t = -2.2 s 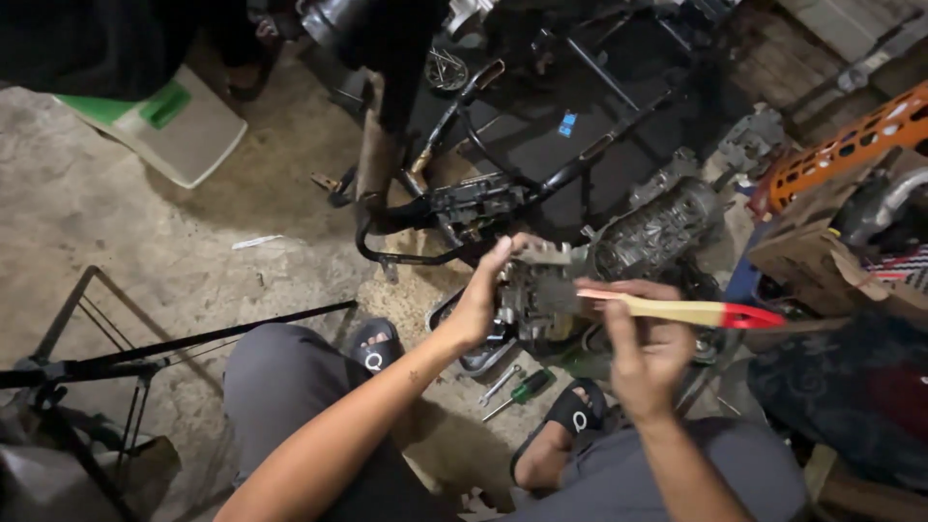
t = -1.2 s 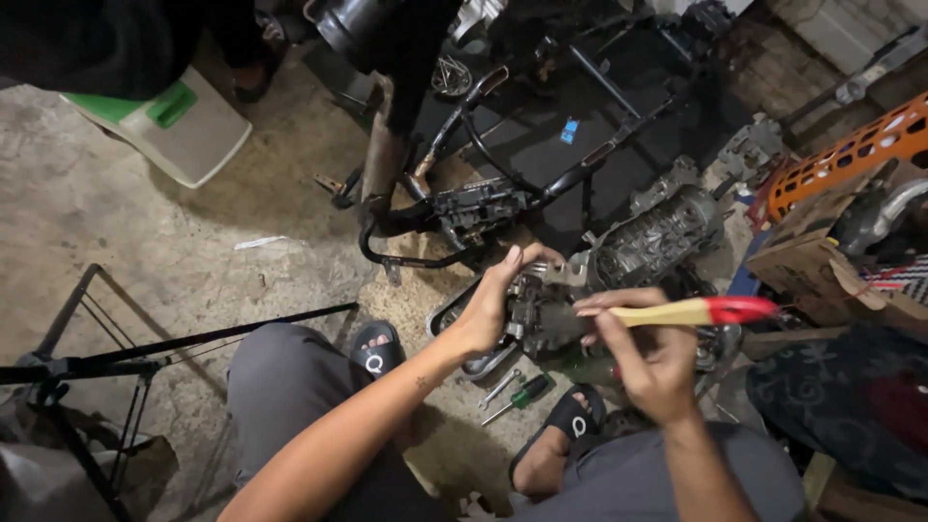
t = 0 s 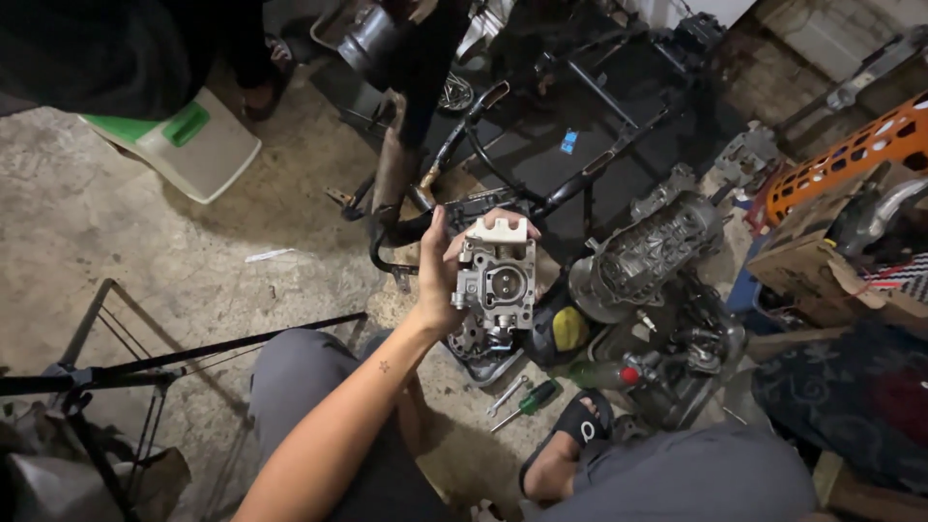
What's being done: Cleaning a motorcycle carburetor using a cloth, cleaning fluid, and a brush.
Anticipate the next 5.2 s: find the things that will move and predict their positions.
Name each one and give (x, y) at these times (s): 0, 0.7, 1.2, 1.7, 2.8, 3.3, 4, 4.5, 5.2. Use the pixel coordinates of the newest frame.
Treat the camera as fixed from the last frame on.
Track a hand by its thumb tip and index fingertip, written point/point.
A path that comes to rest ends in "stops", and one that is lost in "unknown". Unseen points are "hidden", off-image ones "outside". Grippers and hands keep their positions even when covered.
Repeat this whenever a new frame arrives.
paintbrush with red-tipped wooden handle: hidden hidden hidden hidden (621, 331) (586, 344) (615, 331) (589, 337) (623, 340)
left hand: (444, 201)/(541, 229) (446, 211)/(542, 234) (443, 210)/(543, 233) (436, 215)/(534, 227) (455, 220)/(479, 214) (469, 222)/(508, 225) (469, 227)/(507, 225) (461, 239)/(507, 229) (455, 228)/(521, 246)
right hand: (828, 344)/(823, 330) (873, 421)/(860, 400) unknown

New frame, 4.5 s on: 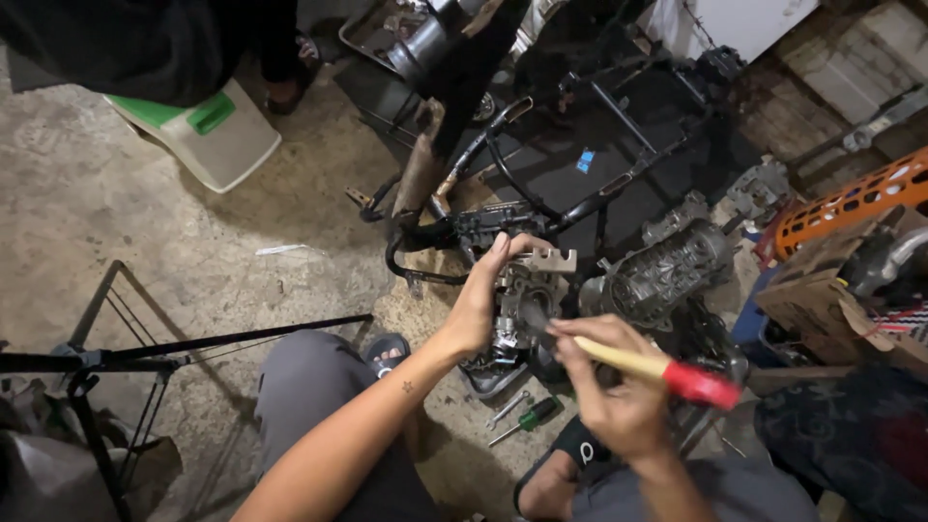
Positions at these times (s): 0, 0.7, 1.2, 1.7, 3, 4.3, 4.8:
silver metal carburetor: (531, 297) (530, 298) (530, 298) (528, 297) (524, 275) (558, 291) (537, 282)
paintbrush with red-tipped wooden handle: (624, 358) (658, 364) (666, 357) (628, 383) (665, 314) (649, 304) (753, 321)
left hand: (495, 249)/(537, 242) (496, 238)/(557, 261) (491, 235)/(558, 262) (485, 230)/(554, 256) (492, 211)/(512, 229) (532, 242)/(567, 259) (525, 243)/(525, 249)
right hand: (569, 338)/(565, 323) (584, 355)/(577, 339) (596, 328)/(596, 308) (568, 365)/(559, 351) (618, 303)/(600, 309) (601, 286)/(598, 283) (714, 306)/(678, 291)

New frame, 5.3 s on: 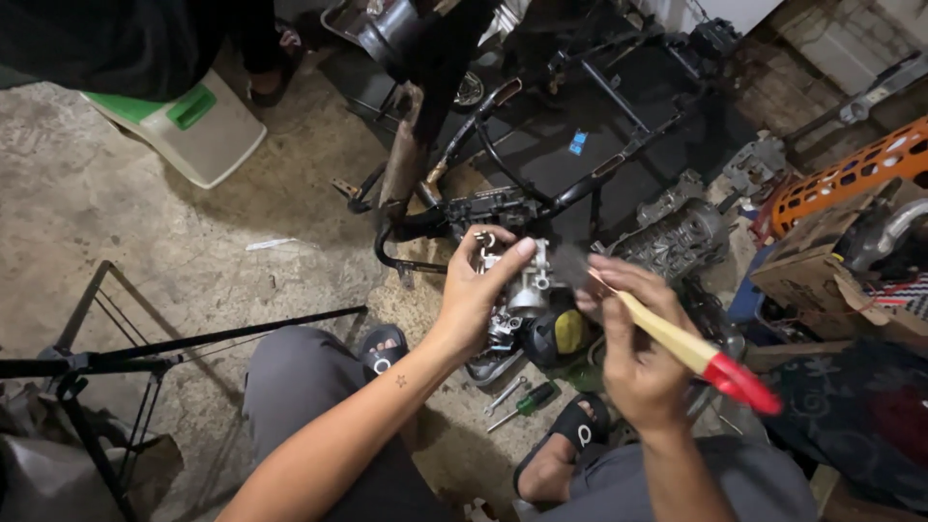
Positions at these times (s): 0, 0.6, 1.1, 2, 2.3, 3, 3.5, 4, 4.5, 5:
silver metal carburetor: (521, 274) (523, 281) (525, 262) (538, 259) (537, 255) (540, 252) (542, 252) (520, 239) (531, 248) (522, 242)
paintbrush with red-tipped wooden handle: (664, 334) (696, 315) (630, 301) (605, 313) (613, 308) (582, 329) (595, 324) (618, 317) (635, 333) (625, 333)
left hand: (533, 248)/(516, 240) (537, 251)/(512, 237) (532, 228)/(514, 230) (527, 241)/(510, 228) (524, 241)/(511, 230) (508, 243)/(502, 242) (505, 236)/(506, 239) (483, 220)/(472, 230) (495, 217)/(502, 238) (486, 217)/(502, 230)
right hand: (601, 299)/(597, 282) (644, 280)/(634, 272) (582, 287)/(576, 283) (572, 287)/(568, 284) (580, 285)/(572, 279) (546, 296)/(546, 293) (552, 296)/(550, 290) (569, 299)/(569, 295) (591, 290)/(594, 286) (571, 310)/(571, 292)

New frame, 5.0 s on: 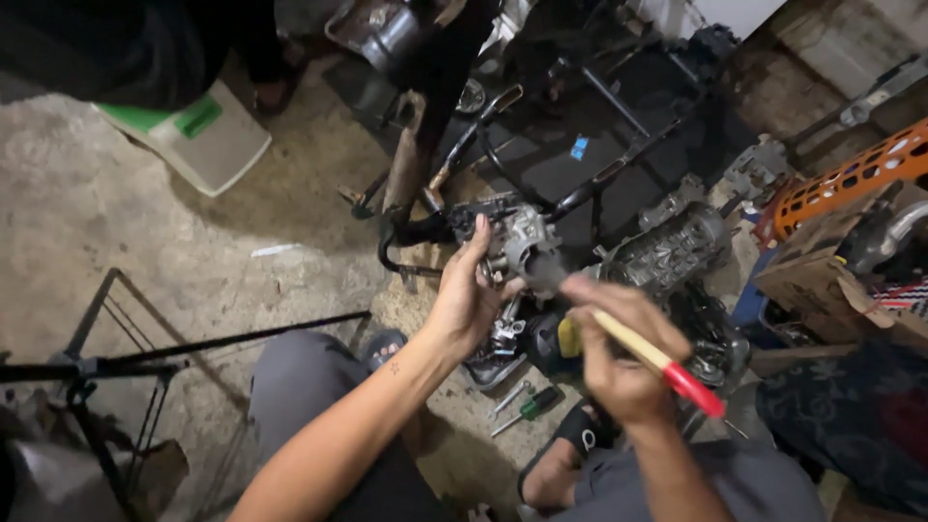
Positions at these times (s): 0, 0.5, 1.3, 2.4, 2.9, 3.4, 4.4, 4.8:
silver metal carburetor: (522, 246) (539, 257) (550, 258) (528, 273) (526, 269) (518, 265) (504, 251) (493, 269)
paintbrush with red-tipped wooden handle: (624, 335) (680, 339) (624, 323) (586, 317) (601, 306) (577, 342) (729, 346) (688, 343)
left hand: (486, 223)/(502, 235) (514, 244)/(507, 237) (504, 245)/(512, 244) (503, 244)/(511, 251) (509, 243)/(516, 248) (496, 238)/(498, 257) (455, 225)/(486, 232) (462, 232)/(473, 253)
right hand: (570, 312)/(570, 295) (632, 296)/(641, 284) (584, 293)/(584, 291) (556, 300)/(554, 303) (562, 289)/(560, 292) (535, 314)/(535, 300) (675, 304)/(678, 300) (627, 304)/(633, 293)

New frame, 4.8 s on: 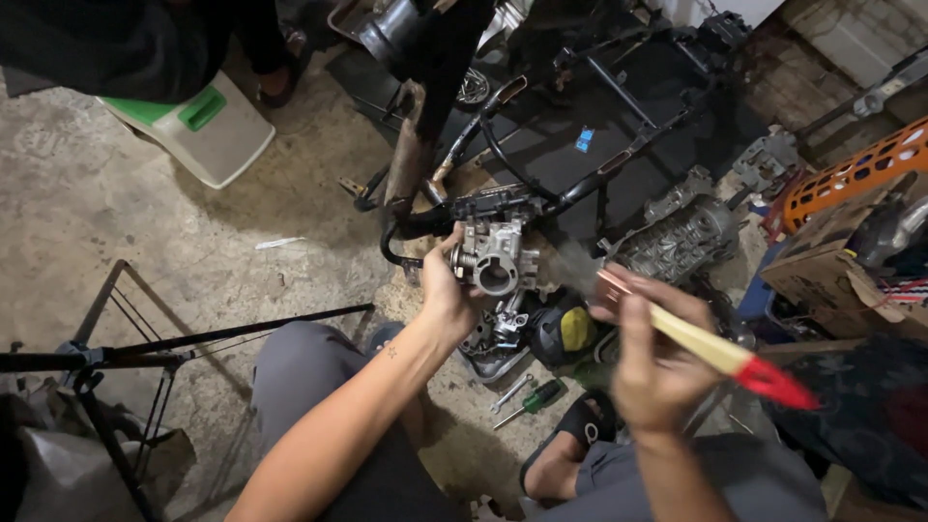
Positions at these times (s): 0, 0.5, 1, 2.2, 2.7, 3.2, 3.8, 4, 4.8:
silver metal carburetor: (493, 260) (500, 271) (503, 270) (546, 271) (521, 271) (483, 208) (502, 229) (501, 244) (458, 294)
paintbrush with red-tipped wooden handle: (687, 334) (631, 307) (658, 315) (637, 280) (649, 290) (543, 319) (570, 348) (641, 348) (620, 377)
left hand: (462, 222)/(472, 243) (468, 214)/(486, 244) (462, 216)/(480, 243) (515, 235)/(530, 254) (496, 246)/(507, 258) (447, 198)/(456, 207) (469, 213)/(480, 221) (471, 228)/(479, 236) (431, 273)/(441, 284)
right hand: (626, 293)/(633, 282) (584, 280)/(583, 285) (601, 277)/(600, 280) (596, 256)/(601, 238) (607, 256)/(611, 248) (514, 286)/(512, 275) (528, 321)/(527, 317) (598, 313)/(596, 299) (564, 353)/(562, 351)

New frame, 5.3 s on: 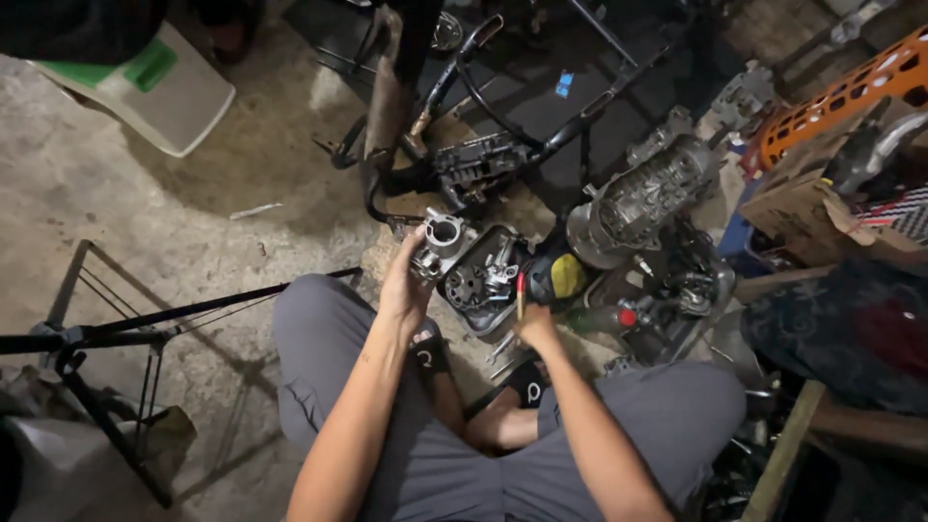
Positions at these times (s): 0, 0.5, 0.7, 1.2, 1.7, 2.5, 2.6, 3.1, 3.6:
silver metal carburetor: (442, 242) (461, 228) (458, 229) (449, 226) (461, 234) (480, 268) (497, 270) (529, 264) (453, 224)
paintbrush with red-tipped wooden handle: (521, 309) (511, 328) stops
dark cloth with yellow patch: (555, 276) (555, 276) (555, 276) (551, 278) (565, 277) (522, 298) (529, 306) (542, 312) (546, 296)
left hand: (425, 220)/(432, 227) (445, 226)/(446, 217) (443, 229)/(447, 223) (432, 229)/(433, 226) (455, 249)/(451, 233) (487, 292)/(478, 281) (503, 294)/(495, 286) (526, 293)/(509, 284) (438, 237)/(447, 234)
right hand: (512, 319)/(521, 318) (526, 302)/(534, 305) (602, 271)/(602, 272) (548, 281)/(565, 281) (636, 245)/(616, 229) (501, 297)/(507, 280) (515, 297)/(517, 282) (550, 293)/(553, 285) (580, 270)/(575, 270)

